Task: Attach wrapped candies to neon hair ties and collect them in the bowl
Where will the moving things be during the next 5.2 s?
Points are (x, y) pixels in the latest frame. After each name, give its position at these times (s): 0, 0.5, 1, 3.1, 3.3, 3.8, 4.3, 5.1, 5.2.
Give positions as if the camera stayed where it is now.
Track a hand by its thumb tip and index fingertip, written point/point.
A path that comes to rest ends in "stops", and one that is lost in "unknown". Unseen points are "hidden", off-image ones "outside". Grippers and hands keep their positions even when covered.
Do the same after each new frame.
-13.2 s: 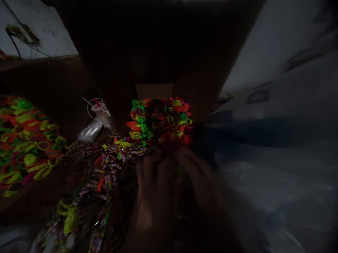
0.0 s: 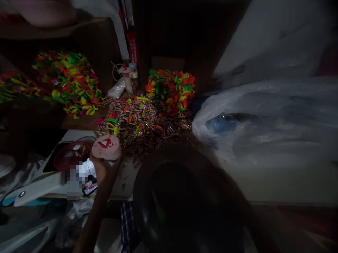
dark metal bowl: (187, 207) (176, 182) stops

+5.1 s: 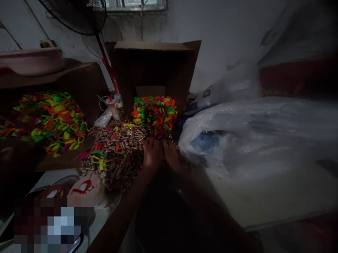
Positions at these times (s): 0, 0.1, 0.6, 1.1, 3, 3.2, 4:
left hand: (160, 145)/(161, 145) (161, 145)/(159, 144) (163, 147)/(163, 148) (151, 157)/(152, 154) (151, 140)/(153, 139) (148, 139)/(148, 136) (154, 141)/(156, 140)

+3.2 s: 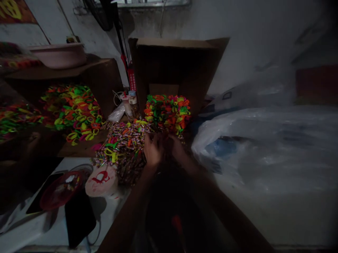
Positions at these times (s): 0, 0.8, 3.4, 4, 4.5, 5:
neon pink hair tie: hidden hidden hidden (166, 137) (171, 147) (172, 142)
left hand: (161, 138)/(161, 135) (166, 141)/(168, 139) (166, 152)/(165, 146) (161, 147)/(161, 143) (166, 141)/(165, 137) (174, 146)/(172, 141)
right hand: (168, 134)/(164, 135) (178, 130)/(172, 139) (164, 138)/(167, 132) (168, 134)/(166, 131) (176, 133)/(171, 135) unknown

